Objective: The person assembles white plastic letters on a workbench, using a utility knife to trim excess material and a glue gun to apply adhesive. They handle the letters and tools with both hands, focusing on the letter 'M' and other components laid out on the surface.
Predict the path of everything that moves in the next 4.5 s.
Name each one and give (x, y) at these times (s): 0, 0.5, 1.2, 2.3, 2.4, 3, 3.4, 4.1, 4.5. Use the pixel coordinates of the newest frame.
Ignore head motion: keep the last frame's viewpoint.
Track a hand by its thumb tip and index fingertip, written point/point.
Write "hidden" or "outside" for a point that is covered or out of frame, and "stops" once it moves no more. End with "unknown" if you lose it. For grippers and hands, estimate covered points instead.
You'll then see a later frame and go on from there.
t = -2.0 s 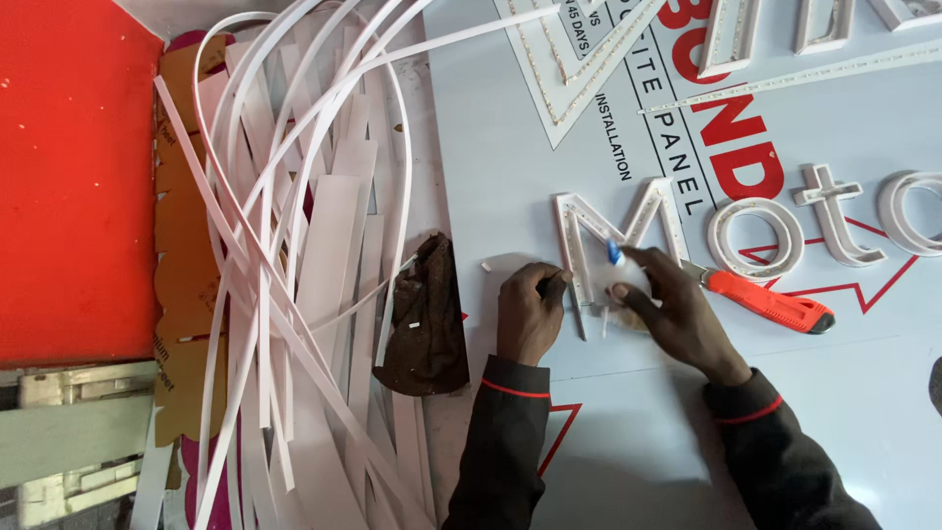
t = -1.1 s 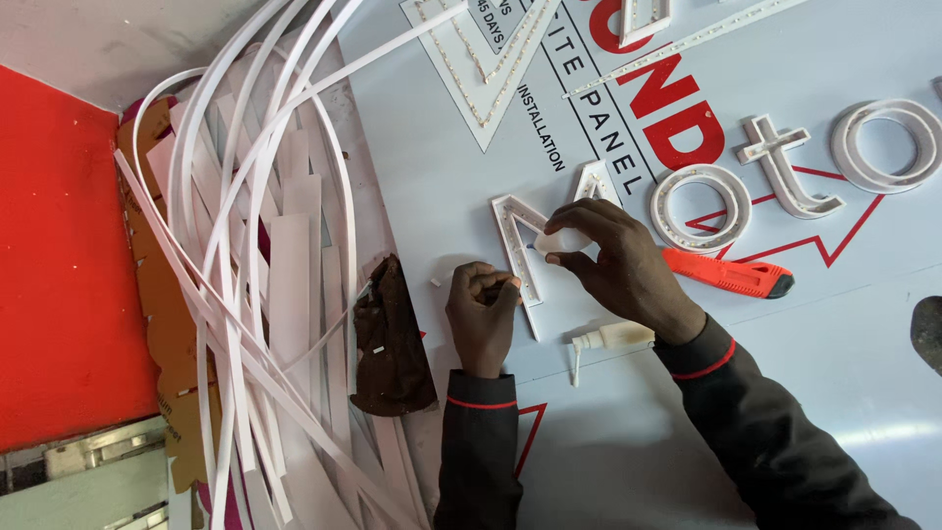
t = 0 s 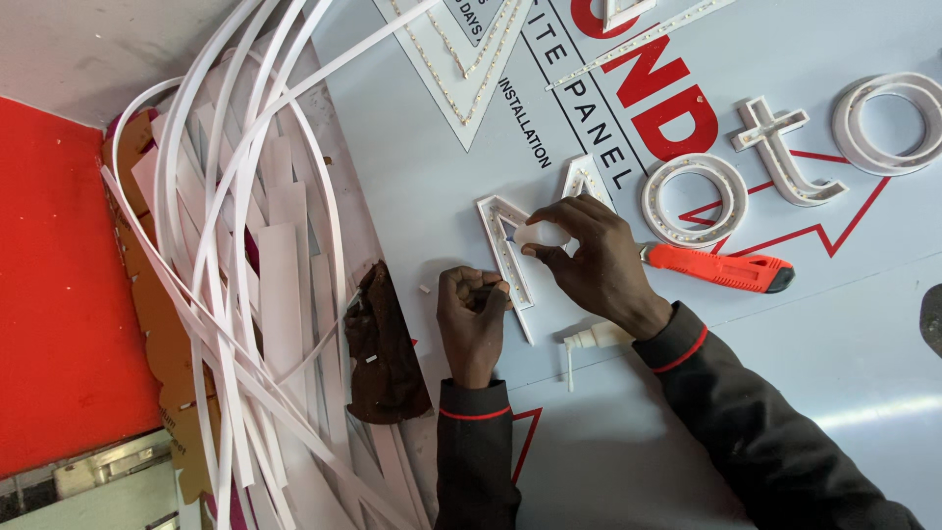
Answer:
glue bottle with blue nozzle: (539, 237) (533, 227) (522, 174) (506, 162) stops
white spray bottle with thin spout: (603, 336) (603, 336) (603, 336) (610, 337) (617, 336) hidden hidden (651, 193) (687, 196)
right hand: (526, 242)/(529, 225) (521, 231)/(522, 213) (510, 194)/(525, 160) (605, 365)/(589, 324) (604, 353)/(592, 324) (523, 254)/(548, 253) (516, 221)/(542, 224) (608, 201)/(629, 161) (502, 174)/(505, 118)

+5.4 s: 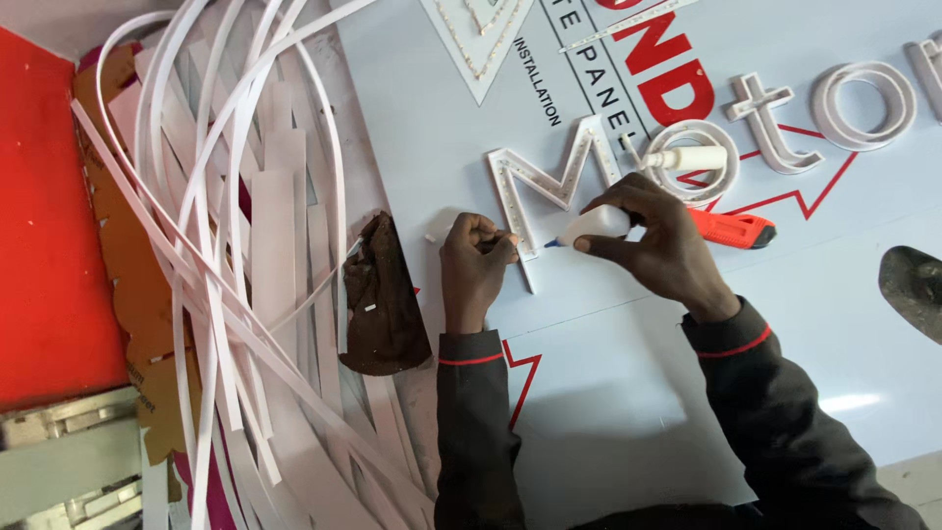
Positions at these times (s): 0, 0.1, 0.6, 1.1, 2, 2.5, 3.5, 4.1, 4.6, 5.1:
glue bottle with blue nozzle: (592, 228) (587, 231) (578, 243) (571, 234) (547, 136) (524, 123) stops
white spray bottle with thin spout: (689, 159) (689, 159) (689, 159) (689, 159) (689, 159) (676, 156) hidden (725, 132) stops
orange utility knife: (721, 227) (721, 227) (721, 227) (721, 227) (721, 227) (721, 227) (721, 227) (721, 227) (686, 210) (576, 247)
right hand: (576, 245)/(585, 211) (569, 249)/(576, 218) (564, 255)/(561, 228) (559, 244)/(560, 218) (527, 154)/(535, 113) (654, 149)/(659, 130) (544, 211)/(568, 223) (713, 120)/(760, 81) (690, 213)/(682, 194) (586, 262)/(591, 253)

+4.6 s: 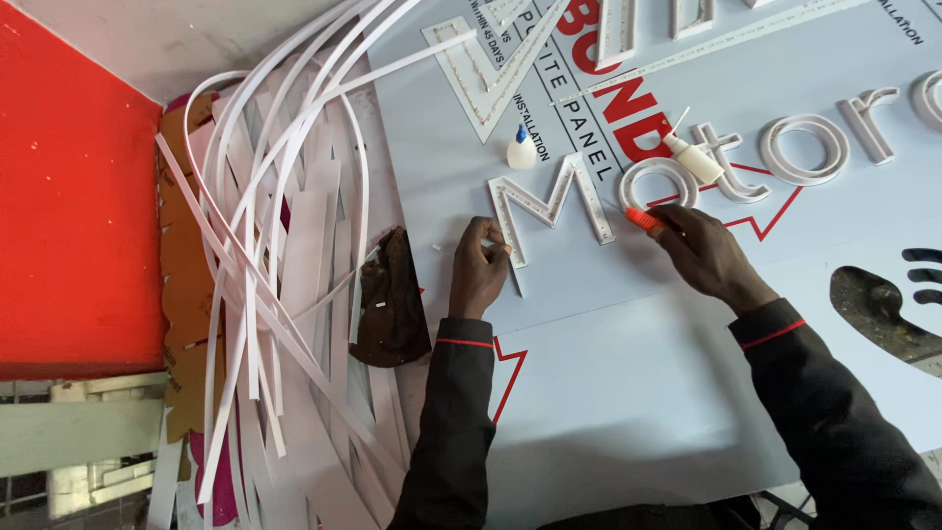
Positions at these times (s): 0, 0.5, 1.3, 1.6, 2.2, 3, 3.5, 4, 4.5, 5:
orange utility knife: (646, 221) (558, 252) (550, 255) (551, 257) (552, 258) (576, 254) (620, 271) stops
short white plastic strip piece: hidden (515, 288) (515, 288) (515, 288) (517, 291) (522, 294) (519, 306) (512, 273) stops
left hand: (503, 247)/(498, 236) (501, 257)/(496, 235) (501, 256)/(496, 242) (501, 259)/(495, 242) (511, 286)/(497, 254) (508, 294)/(502, 273) (511, 315)/(519, 301) (508, 281)/(512, 282) stops
right hand: (655, 229)/(651, 215) (567, 267)/(573, 262) (564, 272)/(560, 258) (564, 274)/(563, 260) (569, 273)/(558, 259) (587, 273)/(579, 254) (618, 295)/(632, 272) (627, 299)/(629, 268) stops

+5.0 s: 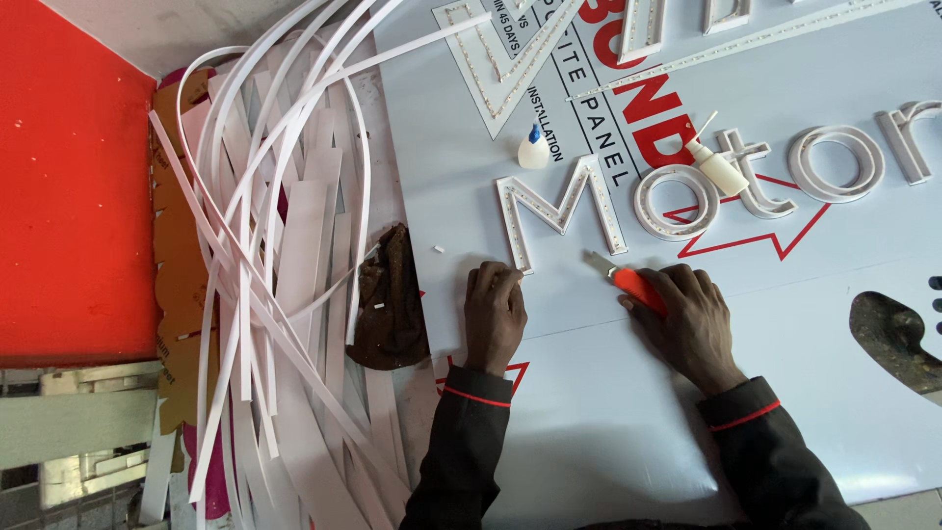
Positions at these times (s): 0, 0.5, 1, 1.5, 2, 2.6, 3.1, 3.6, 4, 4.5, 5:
orange utility knife: (637, 289) (609, 304) (545, 308) (536, 310) (527, 311) (528, 312) (522, 315) (527, 319) (532, 324) (537, 329) (629, 289)
right hand: (635, 306)/(641, 275) (607, 315)/(610, 279) (553, 322)/(536, 291) (552, 322)/(534, 294) (547, 328)/(530, 295) (545, 327)/(531, 294) (536, 333)/(521, 293) (537, 331)/(525, 294) (532, 328)/(524, 296) (531, 334)/(525, 292) (631, 303)/(627, 261)

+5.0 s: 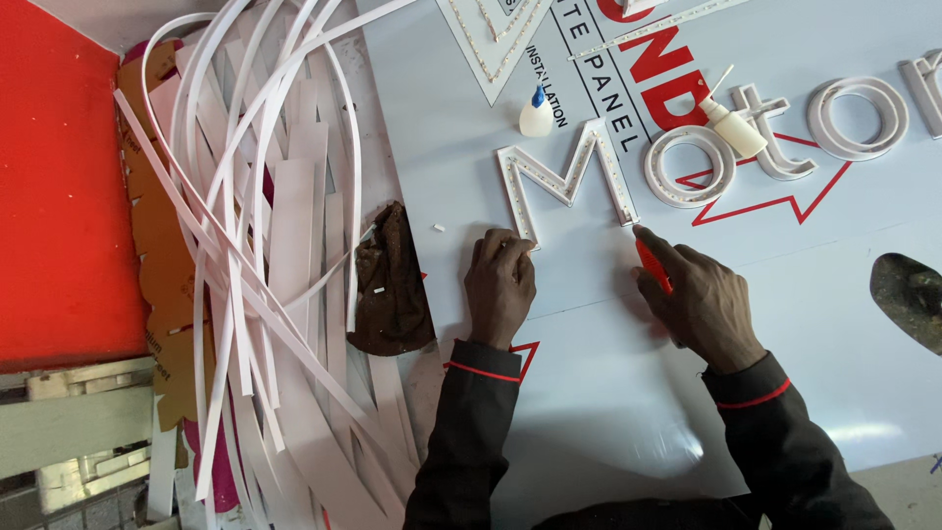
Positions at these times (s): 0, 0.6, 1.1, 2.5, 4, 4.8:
glue bottle with blue nozzle: (536, 116) (536, 116) (579, 144) (590, 219) (544, 182) (520, 185)
orange utility knife: (653, 265) (663, 298) stops
left hand: (522, 253)/(532, 251) (512, 262)/(533, 250) (521, 251)/(528, 241) (514, 261)/(517, 250) (513, 253)/(518, 242) (514, 247)/(517, 237)
right hand: (646, 277)/(640, 233) (582, 185)/(592, 133) (571, 153)/(558, 120) (569, 224)/(575, 207) (527, 191)/(520, 161) (514, 202)/(499, 166)

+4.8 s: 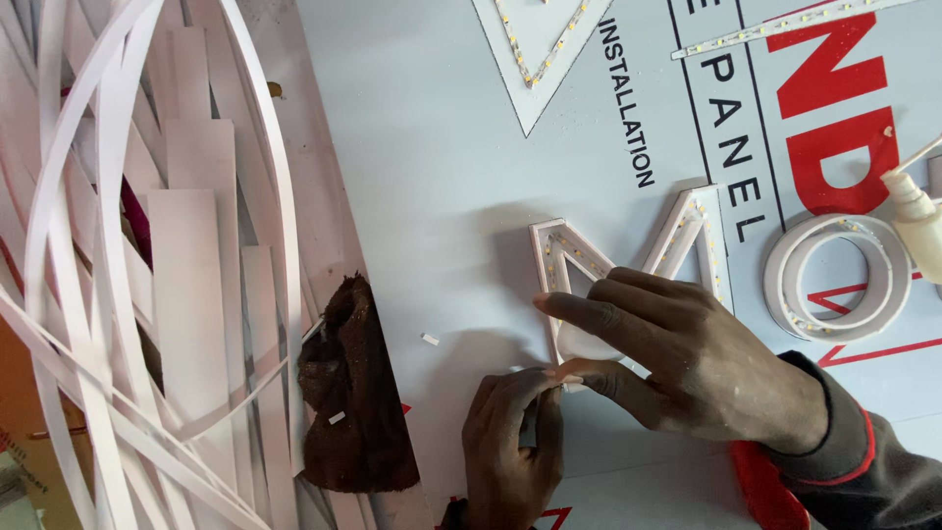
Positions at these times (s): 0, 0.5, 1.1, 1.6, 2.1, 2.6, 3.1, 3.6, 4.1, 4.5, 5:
glue bottle with blue nozzle: (586, 343) (724, 290) (630, 449) (595, 431) (653, 420) (665, 368) stops
white spray bottle with thin spout: (920, 228) (920, 228) (920, 228) (920, 228) (920, 228) (920, 228) (920, 228) (895, 177) (691, 450) (662, 424) (847, 419)
short white plastic strip piece: (539, 421) (541, 411) hidden hidden hidden (540, 435) (554, 418) (551, 402) (543, 389) (544, 389) (543, 375)
left hand: (550, 390)/(556, 376) (552, 397)/(559, 385) (552, 400)/(561, 390) (540, 413)/(555, 383) (540, 415)/(553, 376) (547, 433)/(556, 387) (543, 418)/(553, 383) (541, 404)/(551, 369) (507, 383)/(512, 357) (506, 377)/(510, 352) (552, 385)/(536, 353)
right hand: (573, 372)/(547, 295) (698, 321)/(754, 269) (630, 465)/(633, 435) (588, 442)/(611, 417) (642, 431)/(679, 407) (681, 410)/(745, 359) (739, 496)/(768, 432) (867, 208)/(914, 161) (683, 483)/(673, 434) (653, 453)/(657, 413) (830, 447)/(837, 392)

